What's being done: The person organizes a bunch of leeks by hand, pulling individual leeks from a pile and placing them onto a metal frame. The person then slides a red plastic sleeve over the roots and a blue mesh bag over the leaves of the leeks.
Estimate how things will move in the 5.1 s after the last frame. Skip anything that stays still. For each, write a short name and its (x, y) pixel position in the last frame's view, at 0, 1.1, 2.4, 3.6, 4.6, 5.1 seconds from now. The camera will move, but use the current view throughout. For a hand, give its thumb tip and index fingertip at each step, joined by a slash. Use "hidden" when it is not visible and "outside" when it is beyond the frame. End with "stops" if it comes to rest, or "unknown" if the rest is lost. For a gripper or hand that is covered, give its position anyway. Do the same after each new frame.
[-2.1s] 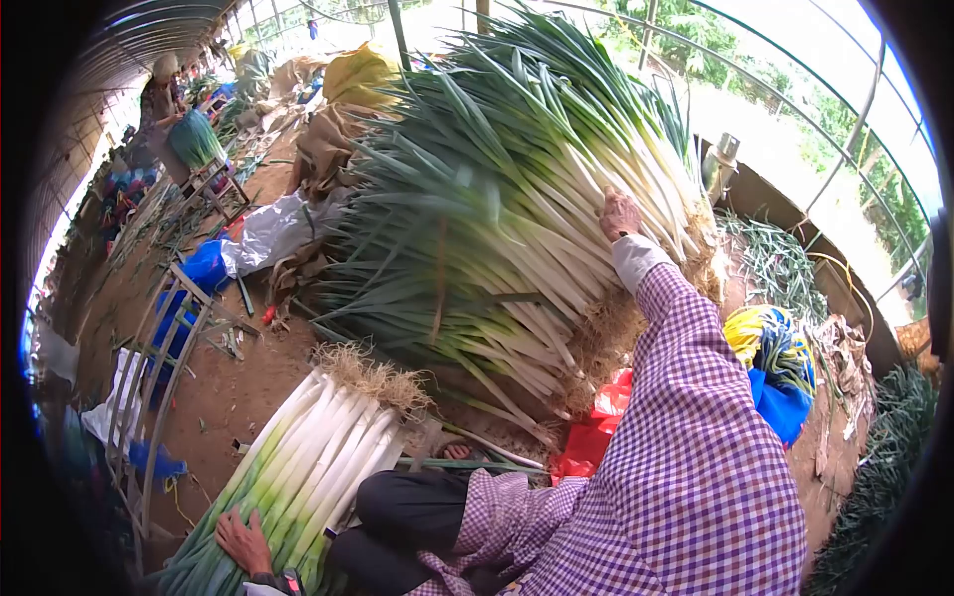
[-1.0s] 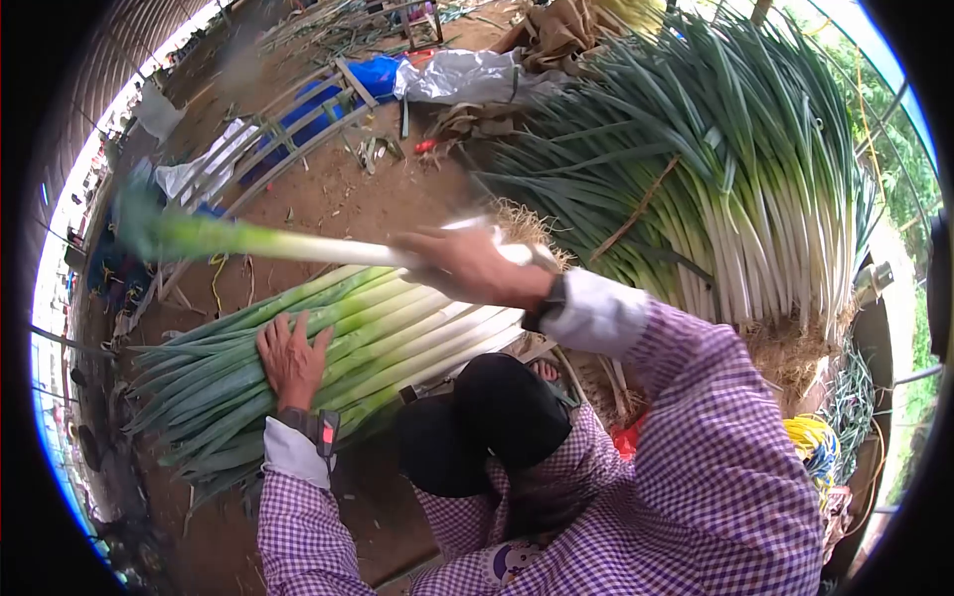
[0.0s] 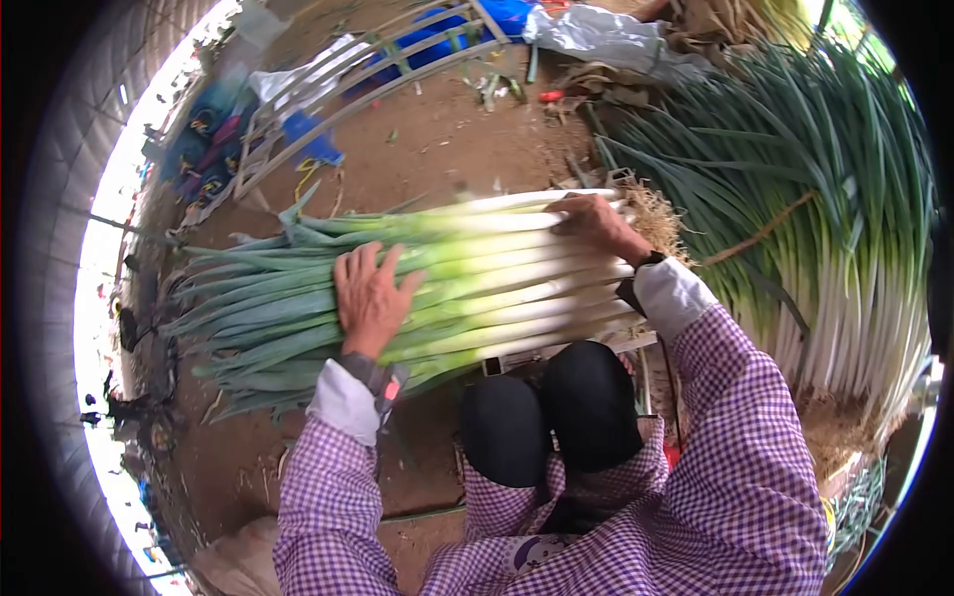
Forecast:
long leek: (444, 222) (398, 225) (454, 213) hidden hidden hidden
long leek: hidden hidden hidden hidden (804, 283) (726, 232)
left hand: (417, 275)/(397, 246) (343, 230)/(335, 233) (403, 257)/(390, 228) stops
right hand: (555, 228)/(548, 211) (554, 232)/(546, 215) (549, 226)/(541, 212) (778, 284)/(776, 267) (794, 350)/(791, 335) (741, 328)/(730, 293)

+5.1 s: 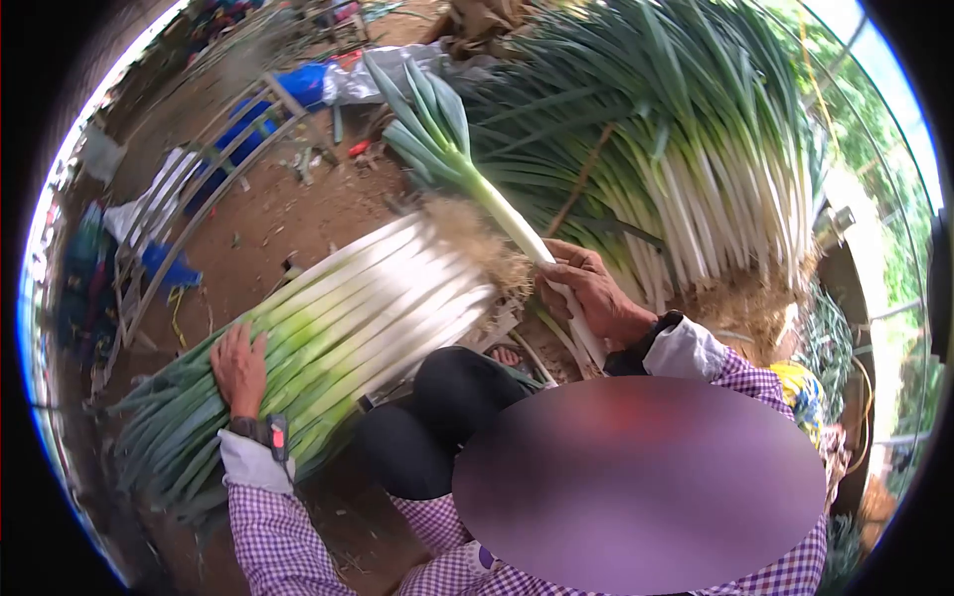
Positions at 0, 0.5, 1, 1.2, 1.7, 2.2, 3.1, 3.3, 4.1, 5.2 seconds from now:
long leek: (492, 201) (224, 262) (273, 295) (267, 303) (258, 310) (252, 309) (252, 315) (256, 310) (295, 293) hidden
left hand: (259, 338)/(244, 324) (262, 338)/(246, 326) (263, 340)/(243, 322) (262, 339)/(243, 321) (251, 341)/(238, 333) (230, 328)/(211, 311) (179, 377)/(177, 368) (179, 373)/(176, 367) (241, 332)/(232, 323) (234, 327)/(230, 318)
right hand: (543, 271)/(525, 248) (307, 263)/(297, 239) (331, 265)/(320, 256) (332, 266)/(328, 261) (333, 267)/(336, 262) (331, 266)/(337, 263) (331, 266)/(335, 264) (331, 266)/(336, 263) (337, 265)/(341, 260) (645, 278)/(660, 265)

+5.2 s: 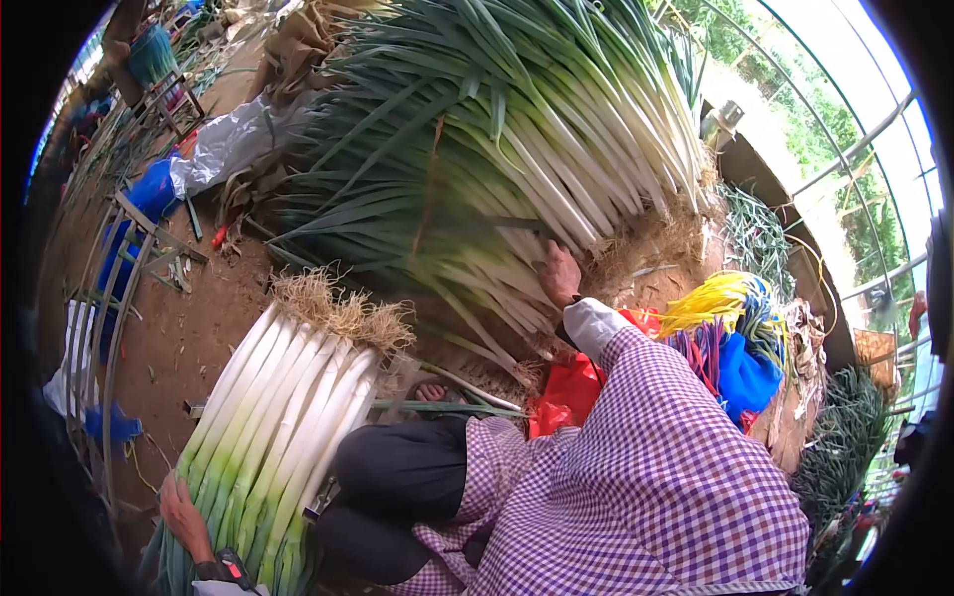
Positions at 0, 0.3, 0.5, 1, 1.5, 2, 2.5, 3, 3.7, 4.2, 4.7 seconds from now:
long leek: hidden (509, 236) (488, 223) (475, 219) (366, 323) (113, 501) (174, 453) (182, 432) (182, 449) stops
left hand: (178, 483)/(170, 474) (177, 484)/(169, 475) (178, 484)/(170, 474) (178, 483)/(170, 475) (180, 483)/(171, 476) (182, 484)/(171, 475) (185, 487)/(171, 481) (184, 487)/(173, 482) (186, 491)/(173, 482) (189, 493)/(175, 486) (192, 498)/(171, 485)
right hand: (533, 265)/(545, 244) (520, 265)/(536, 251) (501, 286)/(515, 278) (475, 246)/(479, 239) (393, 405)/(384, 378) (186, 573)/(155, 510) (196, 422)/(181, 414) (204, 403)/(192, 397) (203, 406)/(202, 396) (206, 407)/(207, 401) (207, 401)/(215, 398)

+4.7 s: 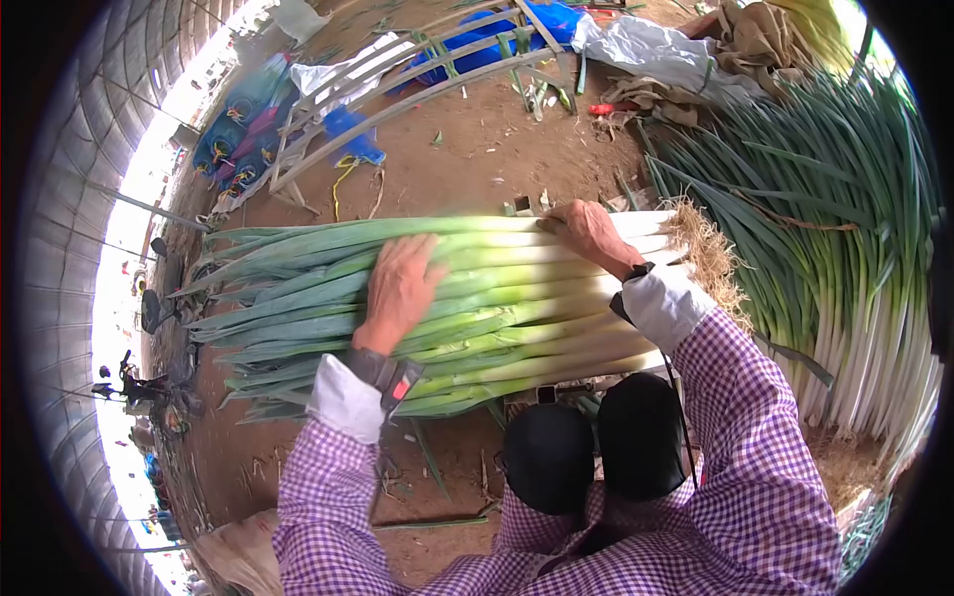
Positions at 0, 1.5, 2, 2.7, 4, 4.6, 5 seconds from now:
long leek: (462, 225) (446, 231) (456, 230) (491, 225) (493, 227) hidden hidden
left hand: (443, 269)/(432, 239) (353, 235)/(341, 243) (344, 250)/(331, 248) (416, 222)/(408, 203) (434, 226)/(428, 215) (503, 314)/(487, 263) (500, 314)/(488, 262)
right hand: (549, 221)/(553, 226) (542, 223)/(546, 220) (544, 222)/(548, 218) (552, 224)/(549, 220) (604, 305)/(611, 258) (605, 309)/(612, 260) (644, 244)/(659, 201)

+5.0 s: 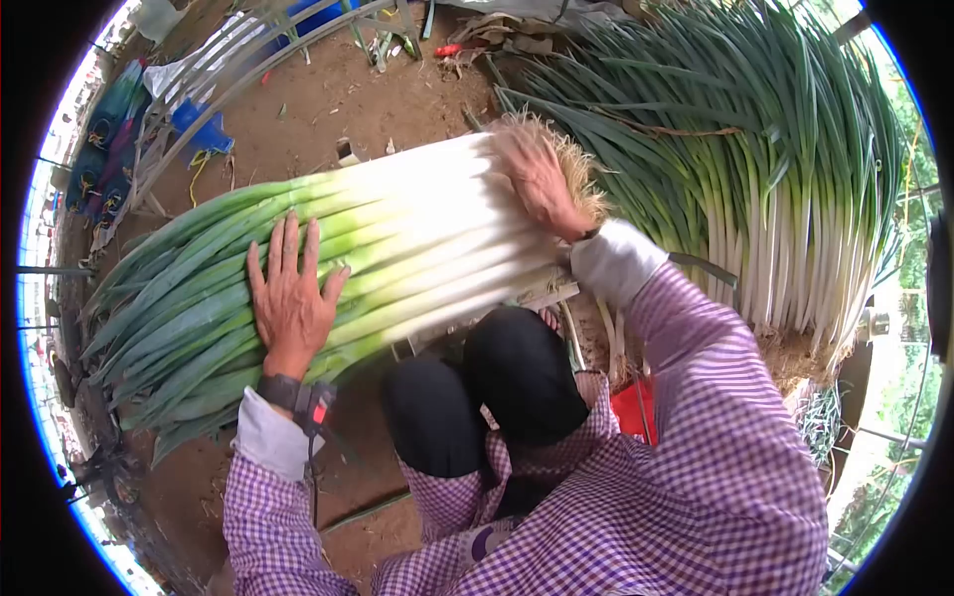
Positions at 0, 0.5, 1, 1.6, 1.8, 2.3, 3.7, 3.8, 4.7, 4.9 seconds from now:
right hand: (480, 165)/(492, 117) (485, 175)/(492, 134) (463, 180)/(479, 137) (632, 134)/(591, 105) (642, 145)/(614, 112) (660, 198)/(646, 169) (566, 251)/(558, 256) (563, 250)/(555, 254) (561, 270)/(559, 265) (592, 267)/(591, 259)

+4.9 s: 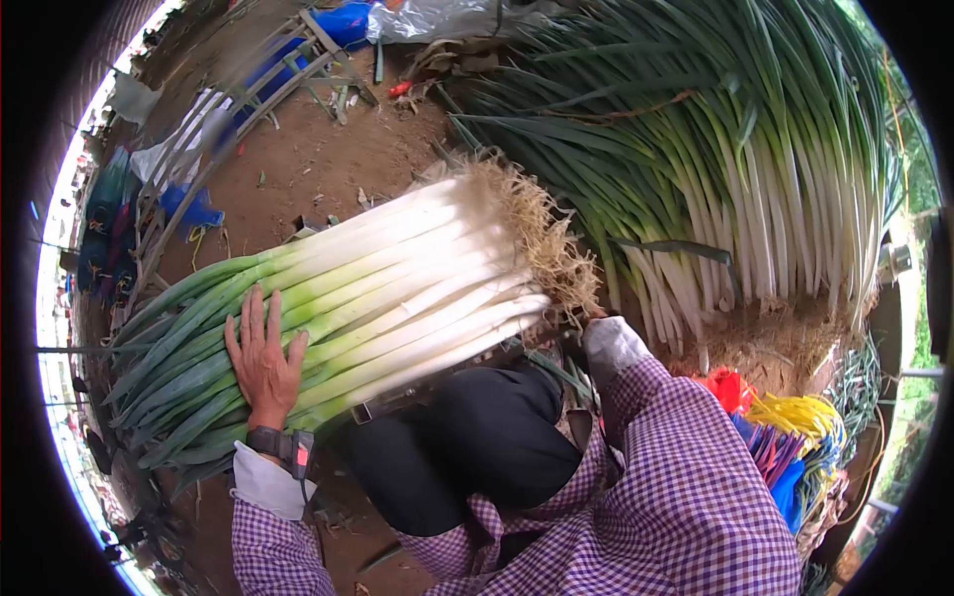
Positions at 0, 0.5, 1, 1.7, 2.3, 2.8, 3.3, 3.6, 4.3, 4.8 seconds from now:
red plastic sleeve: hidden hidden hidden (680, 420) (678, 421) (801, 445) (709, 548) (716, 588) (610, 580) (568, 526)
left hand: (297, 337)/(273, 291) (295, 337)/(271, 293) (296, 333)/(271, 293) (286, 319)/(269, 290) (404, 440)/(389, 395) (579, 518)/(588, 482) outside/(571, 547) outside/(612, 579) (567, 587)/(580, 577) (507, 525)/(503, 504)
right hand: (571, 279)/(569, 271) (681, 129)/(675, 137) (637, 236)/(640, 214) (665, 459)/(666, 453) (683, 426)/(696, 407) (855, 397)/(872, 381) (598, 591)/outside outside (665, 563)/(644, 476) (614, 504)/(608, 454)

